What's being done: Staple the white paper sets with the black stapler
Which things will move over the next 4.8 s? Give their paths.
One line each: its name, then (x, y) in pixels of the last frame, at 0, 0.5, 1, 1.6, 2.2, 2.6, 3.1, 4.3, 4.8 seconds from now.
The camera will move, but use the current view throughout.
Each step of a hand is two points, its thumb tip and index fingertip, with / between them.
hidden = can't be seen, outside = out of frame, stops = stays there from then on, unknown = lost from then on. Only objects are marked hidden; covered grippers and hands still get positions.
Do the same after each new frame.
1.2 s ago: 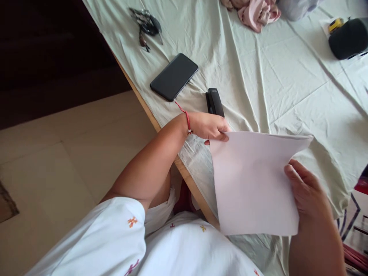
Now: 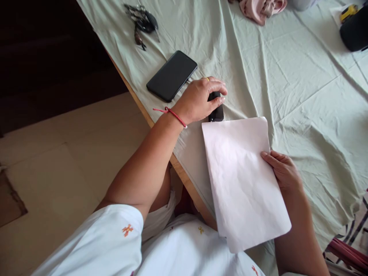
stack of white paper sheets: (244, 181) (246, 177) (245, 176) (243, 179) (247, 197) (243, 183) (248, 176) (243, 172) (243, 176)
left hand: (221, 100)/(227, 99) (218, 109)/(226, 107) (215, 112)/(223, 109) (217, 110)/(223, 109) (246, 144)/(251, 135) (223, 136)/(213, 134) (231, 128)/(215, 124) (227, 115)/(204, 120) (233, 123)/(216, 128)
right hand: (260, 154)/(261, 156) (261, 153)/(262, 155) (262, 154)/(263, 155) (264, 164)/(262, 160) (272, 173)/(270, 167) (261, 168)/(263, 161) (260, 164)/(258, 162) (257, 165)/(255, 163) (255, 165)/(254, 164)

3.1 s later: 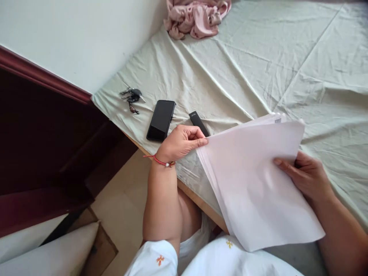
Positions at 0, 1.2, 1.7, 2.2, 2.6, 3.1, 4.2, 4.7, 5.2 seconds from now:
stack of white paper sheets: (259, 182) (252, 179) (256, 183) (252, 181) (256, 187) (254, 189) (275, 147) (272, 144) (263, 166)
left hand: (215, 144)/(203, 145) (205, 136)/(193, 145) (214, 139)/(206, 147) (216, 141)/(208, 148) (212, 139)/(205, 151) (219, 146)/(216, 149) (207, 142)/(203, 134) (207, 148)/(202, 141) (203, 161)/(210, 152)
right hand: (274, 161)/(274, 157) (272, 162)/(271, 159) (270, 163)/(271, 161) (271, 164)/(271, 160) (271, 162)/(270, 158) (271, 167)/(270, 161) (305, 165)/(325, 158) (274, 168)/(279, 157) (282, 175)/(279, 169)

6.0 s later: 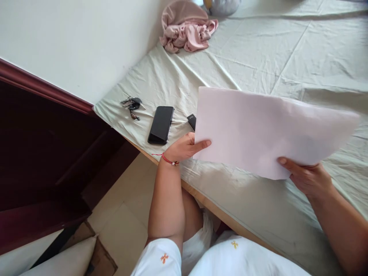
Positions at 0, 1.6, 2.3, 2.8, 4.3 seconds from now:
stack of white paper sheets: (267, 132) (266, 187) (254, 176) (252, 171) (251, 170)
black stapler: (192, 121) (192, 121) (192, 121) (198, 126) (203, 123)
left hand: (212, 142)/(213, 146) (225, 158)/(210, 161) (190, 128)/(191, 132) (204, 137)/(205, 127) (173, 124)/(154, 115)

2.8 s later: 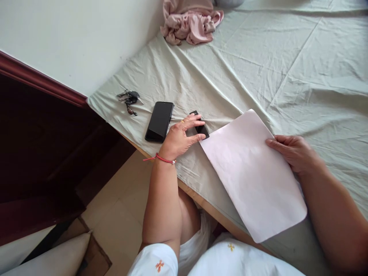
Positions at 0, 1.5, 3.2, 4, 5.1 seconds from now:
stack of white paper sheets: (254, 174) (253, 173) (286, 195) (250, 170) (242, 160)
black stapler: (200, 125) (208, 121) stops
left hand: (205, 136)/(206, 125) (172, 121)/(152, 110) (227, 182)/(229, 187) (216, 170)/(214, 173) (203, 162)/(194, 154)
right hand: (263, 142)/(266, 147) (262, 144)/(265, 147) (283, 147)/(280, 147) (269, 144)/(263, 144) (262, 141)/(262, 143)

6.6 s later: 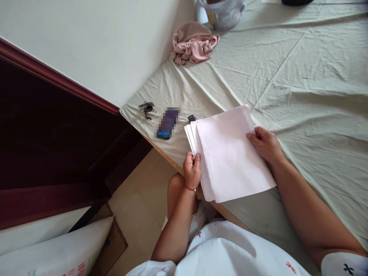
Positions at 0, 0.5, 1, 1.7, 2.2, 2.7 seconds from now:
stack of white paper sheets: (230, 155) (230, 156) (229, 156) (228, 156) (229, 156) (200, 138)
left hand: (198, 154)/(198, 159) (203, 154)/(201, 155) (202, 155)/(201, 151) (207, 157)/(205, 153) (208, 157)/(207, 155) (185, 147)/(180, 147)
right hand: (247, 135)/(250, 138) (246, 135)/(249, 136) (247, 134)/(251, 137) (246, 135)/(249, 138) (246, 135)/(249, 137) (241, 138)/(241, 127)

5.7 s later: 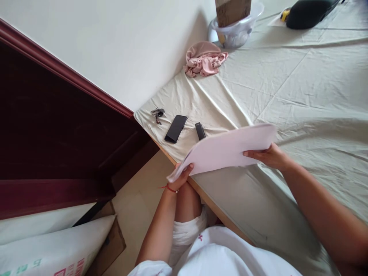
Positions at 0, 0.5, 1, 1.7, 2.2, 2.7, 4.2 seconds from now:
stack of white paper sheets: (225, 150) (232, 163) (235, 170) (235, 153) (238, 165) (252, 182) (241, 176)
right hand: (243, 154)/(242, 147) (256, 165)/(255, 165) (268, 173)/(258, 159) (257, 151)/(256, 143) (269, 155)/(280, 139) (260, 158)/(258, 163) (258, 170)/(255, 167)

